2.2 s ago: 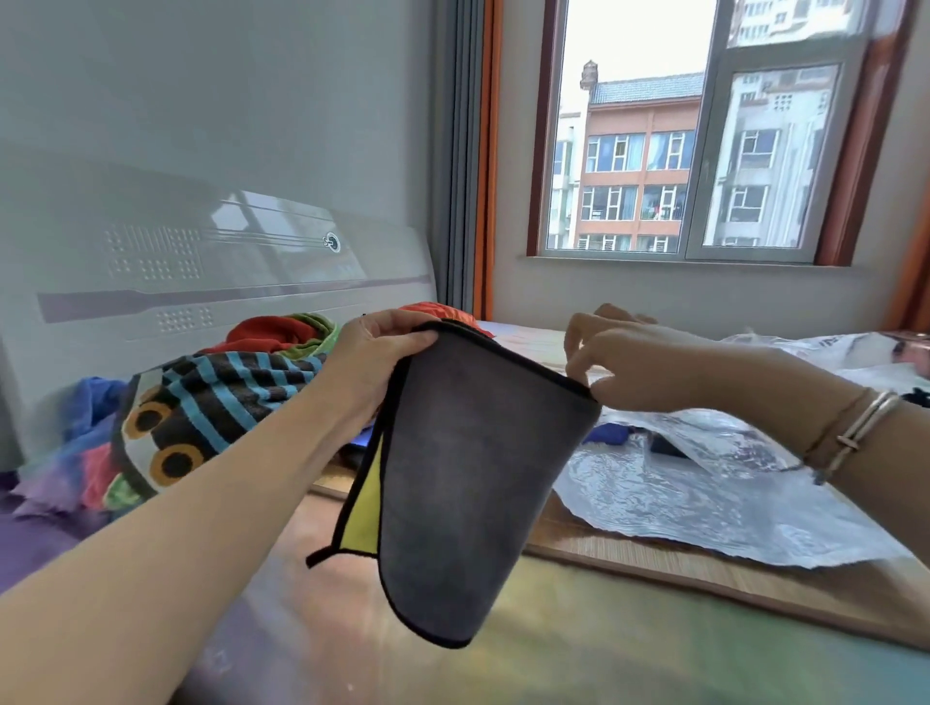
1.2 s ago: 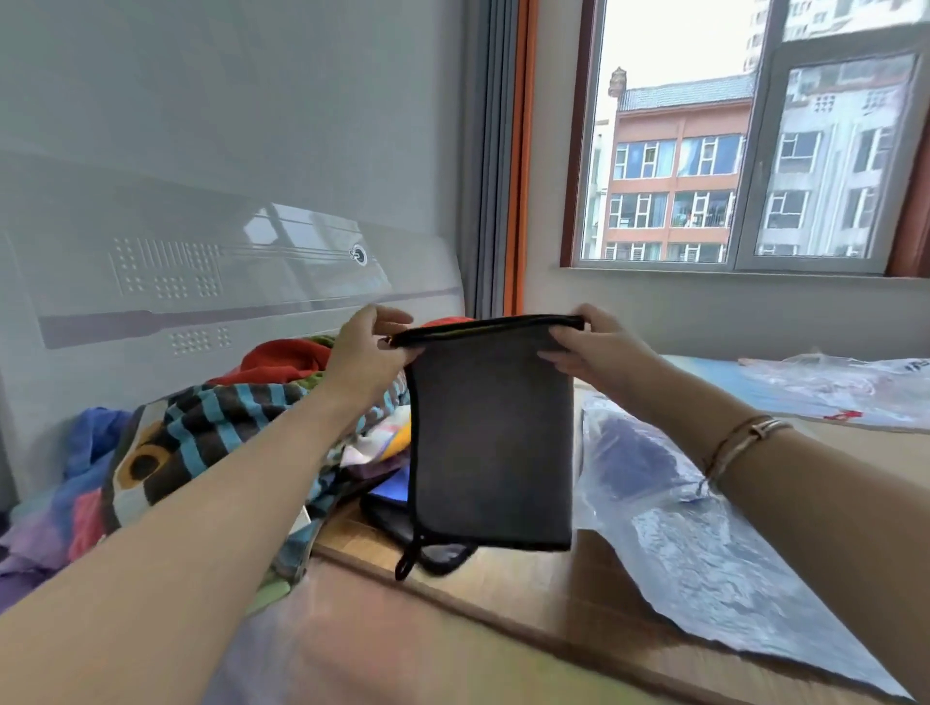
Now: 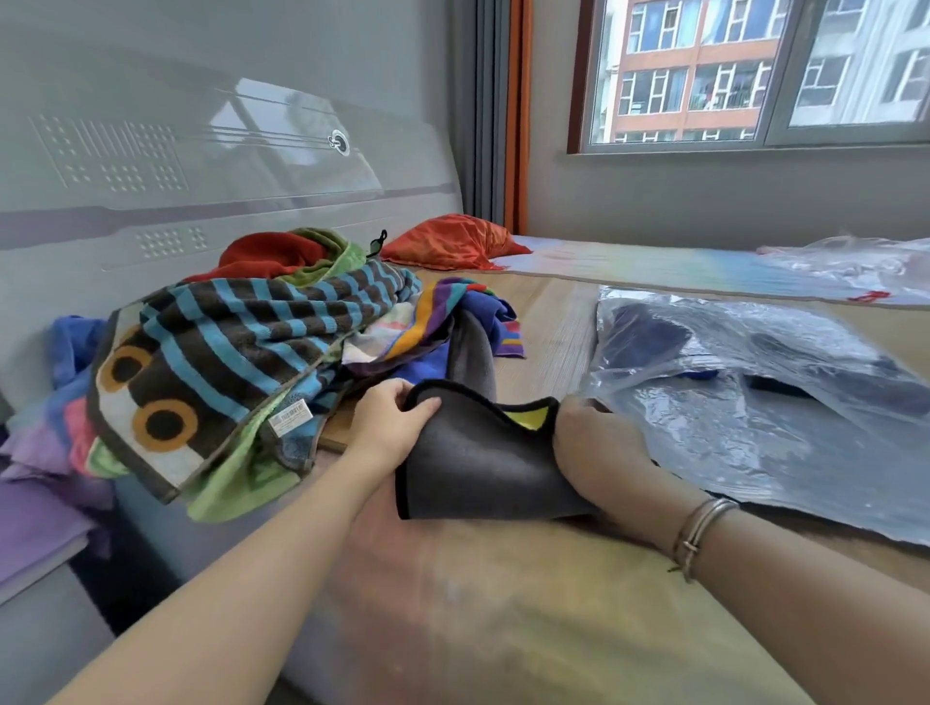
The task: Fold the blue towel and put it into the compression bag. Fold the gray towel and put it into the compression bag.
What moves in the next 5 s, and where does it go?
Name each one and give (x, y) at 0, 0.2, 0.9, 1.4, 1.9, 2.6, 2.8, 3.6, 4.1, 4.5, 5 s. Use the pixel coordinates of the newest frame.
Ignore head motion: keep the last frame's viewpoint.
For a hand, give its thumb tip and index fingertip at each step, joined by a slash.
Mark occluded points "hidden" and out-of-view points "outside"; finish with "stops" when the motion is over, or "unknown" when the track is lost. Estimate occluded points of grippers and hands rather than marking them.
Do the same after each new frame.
gray towel with yellow back: (484, 462) (488, 466) (508, 460) (720, 493) (787, 516) (823, 468) (829, 454) (836, 379) (836, 377) (814, 392) (814, 392)
clear compression bag: (763, 407) (763, 407) (763, 407) (763, 407) (893, 399) (911, 457) (881, 446) (850, 440) (832, 440) (810, 410) (771, 395)
left hand: (438, 396)/(423, 406) (445, 400)/(434, 407) (489, 415)/(478, 401) (694, 396)/(677, 376) (686, 379)/(699, 336) (713, 392)/(802, 350) (782, 363)/(885, 296) (752, 342)/(855, 275) (743, 351)/(841, 283) (717, 381)/(788, 326) (407, 462)/(436, 438)
right hand: (568, 427)/(573, 419) (581, 436)/(586, 416) (585, 453)/(580, 423) (779, 429)/(744, 421) (829, 456)/(810, 444) (866, 411)/(864, 417) (871, 402)/(859, 392) (766, 399)/(788, 369) (759, 391)/(788, 366) (758, 412)/(768, 414) (466, 446)/(469, 436)

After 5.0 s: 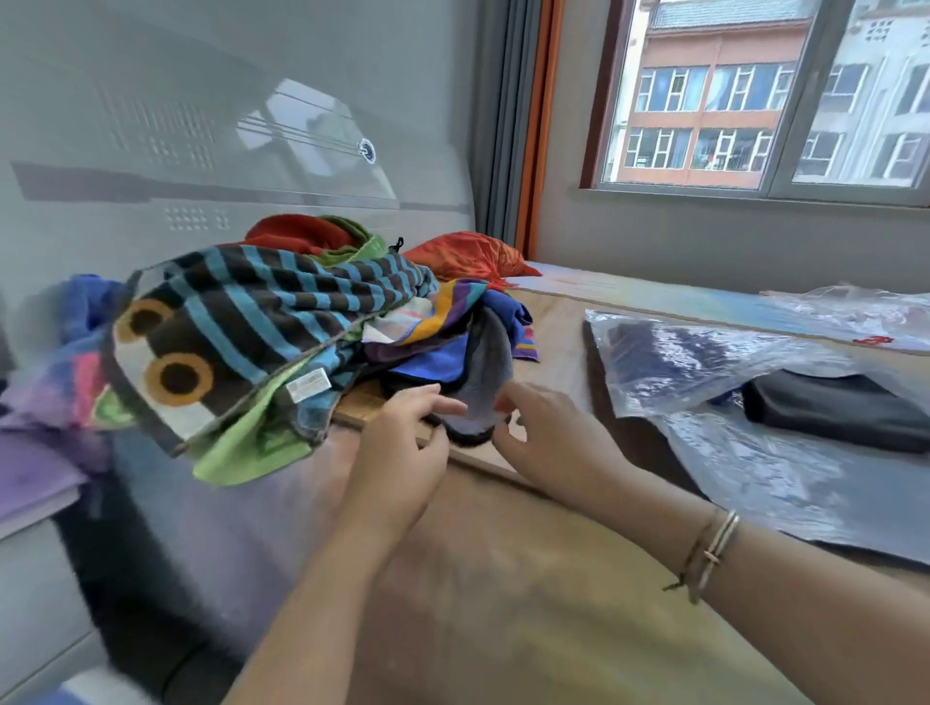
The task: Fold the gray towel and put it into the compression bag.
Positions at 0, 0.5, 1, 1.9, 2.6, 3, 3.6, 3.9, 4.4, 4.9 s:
gray towel with blue back: (462, 375) (455, 380) (508, 441) (549, 520) (647, 561) (844, 538) (854, 566) outside (913, 628) (888, 542)
clear compression bag: (777, 422) (777, 422) (777, 422) (777, 422) (777, 422) (777, 422) (777, 422) (777, 422) (777, 422) (884, 416)
left hand: (434, 431)/(467, 408) (406, 447)/(417, 409) (488, 455)/(457, 410) (475, 404)/(501, 442) (595, 431)/(617, 416) (585, 359)/(566, 400) (691, 467)/(661, 377) outside/(874, 461) (859, 498)/(855, 446) (730, 426)/(740, 418)
right hand: (495, 420)/(498, 413) (495, 422)/(497, 426) (564, 487)/(570, 488) (560, 496)/(526, 474) (785, 451)/(729, 431) outside outside outside/(877, 445) outside (876, 454)/(835, 434)

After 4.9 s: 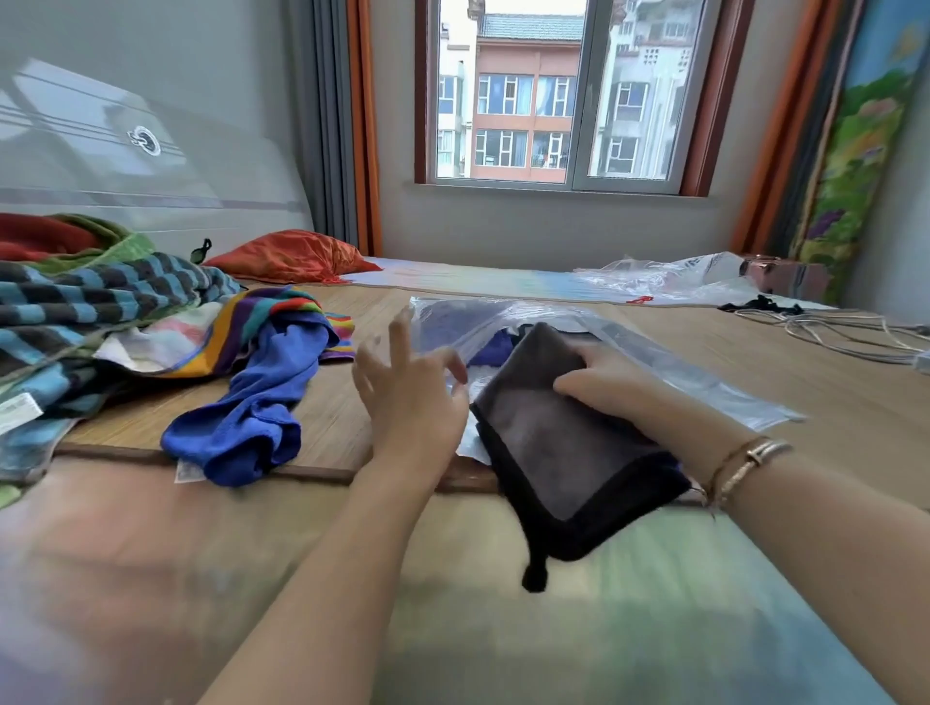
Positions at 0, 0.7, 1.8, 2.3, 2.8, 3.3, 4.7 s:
gray towel with blue back: (570, 451) (492, 342) (486, 369) stops
blue patterned towel: (257, 403) (257, 403) (257, 403) (241, 399) (254, 438) (299, 492) (285, 473)
clear compression bag: (618, 356) (565, 367) (567, 382) (592, 378) stops
left hand: (455, 380)/(463, 372) (418, 361)/(461, 289) (336, 432)/(387, 396) (238, 470)/(242, 445) (254, 500)/(270, 496) (241, 456)/(252, 453) (221, 353)/(233, 384)
right hand: (558, 383)/(537, 373) (420, 345)/(440, 327) (393, 409)/(413, 425) (279, 456)/(285, 442) (295, 437)/(302, 444) (318, 441)/(306, 426) (304, 296)/(268, 297)

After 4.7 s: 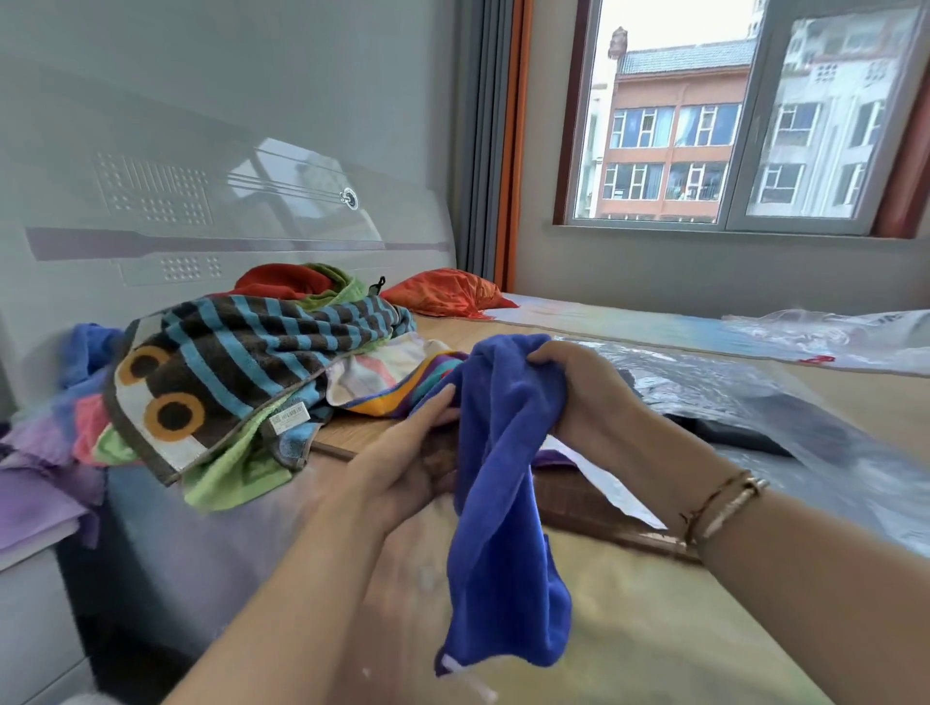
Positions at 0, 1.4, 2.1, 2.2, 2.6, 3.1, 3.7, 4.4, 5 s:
blue patterned towel: (501, 501) (473, 509) (525, 372) (535, 333) (552, 546) (556, 558) (560, 471) (494, 475) (446, 515)
left hand: (459, 395)/(473, 422) (462, 331)/(480, 281) (362, 204)/(382, 158) (344, 161)/(371, 106) (361, 357)/(381, 339) (395, 484)/(369, 483) (358, 297)/(365, 261) (280, 278)/(285, 264) (337, 299)/(337, 294)
right hand: (526, 355)/(503, 355) (577, 503)/(596, 502) (814, 248)/(764, 180) (833, 200)/(792, 124) (762, 275)/(766, 249) (717, 336)/(680, 295) (802, 328)/(791, 287) (662, 348)/(667, 354) (517, 417)/(514, 406)

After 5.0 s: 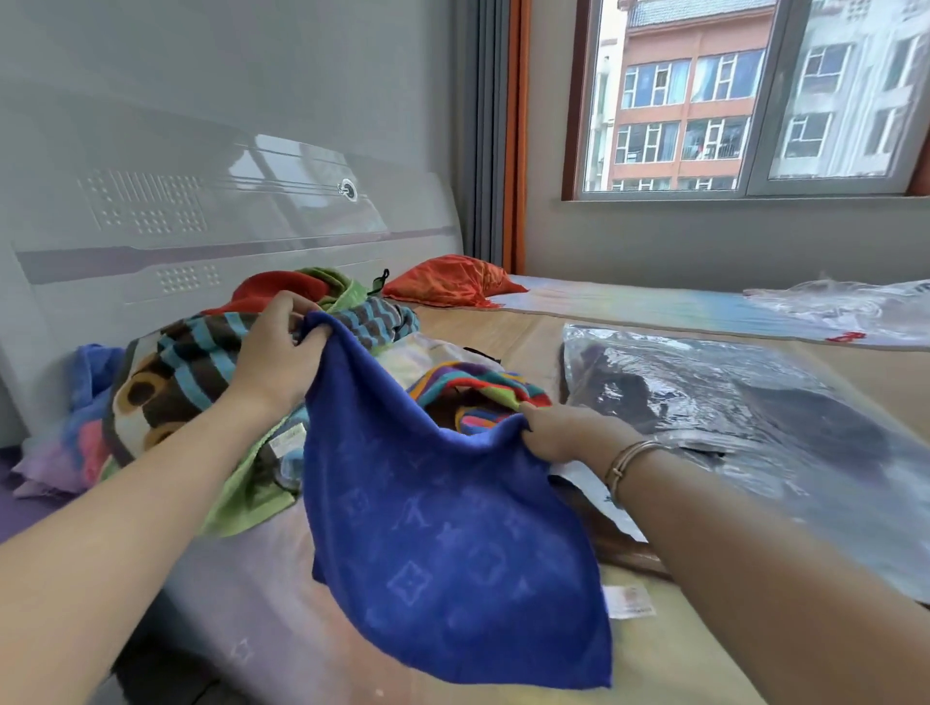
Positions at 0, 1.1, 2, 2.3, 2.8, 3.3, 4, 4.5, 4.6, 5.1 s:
blue patterned towel: (450, 538) (521, 421) (499, 487) (506, 497) (516, 501) (519, 508) (523, 508) (526, 510) (531, 508) (546, 495)
left hand: (323, 323)/(322, 317) (334, 224)/(341, 232) (370, 523)/(363, 537) (407, 449)/(401, 443) (534, 400)/(525, 392) (545, 422)/(528, 412) (581, 403)/(549, 416) (565, 410)/(556, 405) (568, 408)/(561, 416) (582, 404)/(582, 400)
right hand: (522, 429)/(519, 415) (695, 281)/(695, 292) (662, 552)/(677, 543) (611, 439)/(632, 441) (570, 439)/(547, 441) (618, 421)/(617, 424) (596, 421)/(589, 430) (592, 422)/(593, 428) (597, 416)/(596, 425) (598, 380)/(598, 385)

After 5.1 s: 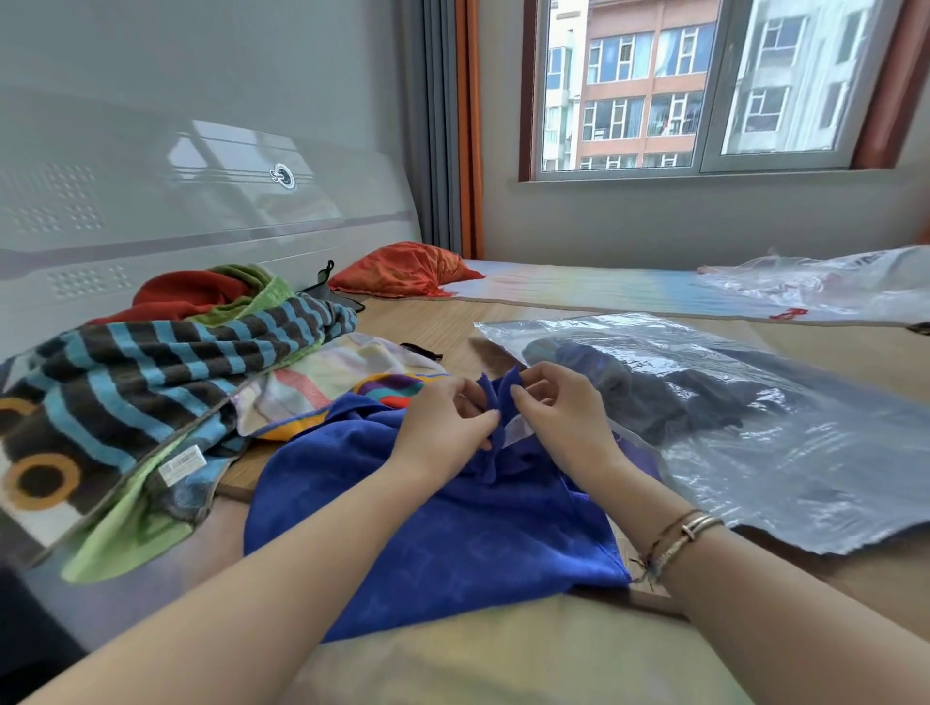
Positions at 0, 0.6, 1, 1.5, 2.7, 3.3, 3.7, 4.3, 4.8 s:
blue patterned towel: (450, 516) (448, 520) (467, 500) (501, 536) (479, 510) (360, 519) (447, 533) (434, 468) (436, 508)
left hand: (494, 412)/(491, 409) (471, 390)/(477, 364) (535, 296)/(521, 283) (561, 278)/(561, 293) (412, 430)/(379, 446) (222, 281)/(149, 321) (291, 381)/(291, 382) (309, 345)/(326, 342) (276, 527)/(303, 521)
right hand: (511, 386)/(508, 391) (530, 367)/(520, 367) (595, 232)/(584, 244) (593, 208)/(582, 225) (638, 250)/(627, 249) (687, 203)/(664, 207) (601, 307)/(594, 303) (555, 327)/(548, 325) (592, 464)/(587, 449)

